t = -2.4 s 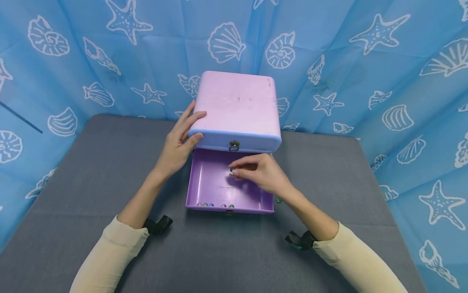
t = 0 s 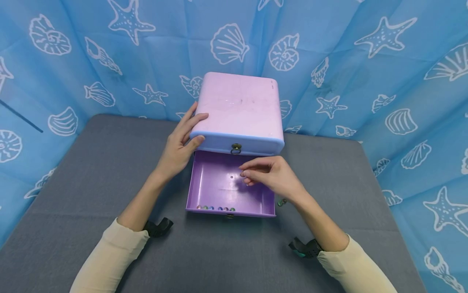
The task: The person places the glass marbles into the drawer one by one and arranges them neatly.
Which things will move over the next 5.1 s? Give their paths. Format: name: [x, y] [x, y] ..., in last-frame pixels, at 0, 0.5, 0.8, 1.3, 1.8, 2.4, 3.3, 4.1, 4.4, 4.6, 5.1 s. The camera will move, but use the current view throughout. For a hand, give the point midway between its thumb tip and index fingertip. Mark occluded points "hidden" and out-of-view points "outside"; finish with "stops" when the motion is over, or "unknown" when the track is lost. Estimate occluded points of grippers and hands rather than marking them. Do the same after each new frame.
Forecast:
yellow-green glass marble: hidden [289, 199] [289, 199] [289, 199] [289, 199] [289, 199] [287, 198] [287, 186] [284, 180] [281, 179] [275, 173]
right hand: [247, 172] [267, 173] [276, 176] [290, 182] [293, 188] [293, 193] [292, 197] [290, 185] [287, 181] [285, 179] [280, 174]

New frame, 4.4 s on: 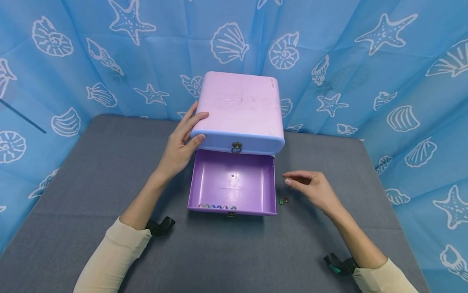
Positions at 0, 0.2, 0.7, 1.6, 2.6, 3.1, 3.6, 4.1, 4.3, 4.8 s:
yellow-green glass marble: [285, 178] [282, 177] [276, 171] [245, 171] [223, 169] [224, 171] [214, 201] stops
right hand: [289, 179] [286, 178] [281, 172] [251, 173] [228, 172] [228, 174] [228, 175] [233, 174] [239, 172] [255, 171]

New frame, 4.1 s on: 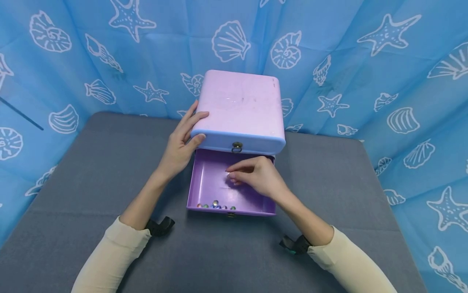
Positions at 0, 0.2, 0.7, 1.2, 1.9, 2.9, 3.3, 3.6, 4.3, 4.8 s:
red-orange glass marble: [285, 200] [285, 200] [285, 200] [285, 200] [285, 200] [285, 200] [284, 199] [284, 199] [285, 190] [286, 184]
right hand: [233, 174] [239, 172] [255, 172] [272, 173] [286, 179] [290, 195] [288, 199] [288, 199] [290, 191] [291, 185]

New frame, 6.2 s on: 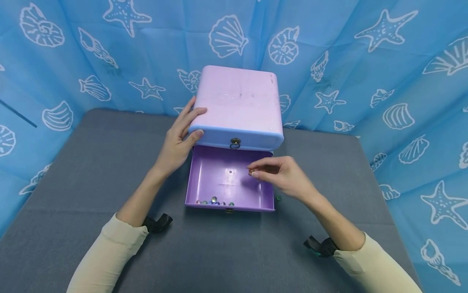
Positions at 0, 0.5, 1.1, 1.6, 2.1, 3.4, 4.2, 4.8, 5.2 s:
red-orange glass marble: [251, 171] [237, 169] [227, 167] [223, 172] [223, 173] [208, 199] stops
right hand: [255, 173] [242, 171] [232, 169] [227, 173] [228, 173] [258, 170] [283, 177] [284, 188] [284, 193]

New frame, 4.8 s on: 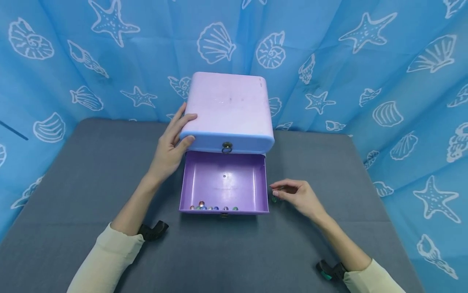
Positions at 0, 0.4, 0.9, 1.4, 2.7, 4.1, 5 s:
green glass marble: [274, 199] [274, 199] [273, 200] [272, 197] [275, 180] [248, 171] [218, 169]
right hand: [278, 190] [278, 195] [276, 199] [276, 197] [281, 180] [254, 172] [226, 172]

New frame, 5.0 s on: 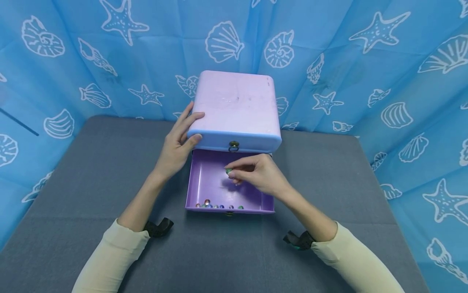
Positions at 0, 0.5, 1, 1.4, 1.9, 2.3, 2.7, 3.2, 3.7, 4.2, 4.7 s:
green glass marble: [228, 172] [220, 170] [218, 177] [218, 179] [216, 207] stops
right hand: [233, 173] [225, 173] [223, 178] [224, 180] [225, 180] [227, 180] [232, 185] [238, 202] [232, 227] [228, 229] [229, 221]

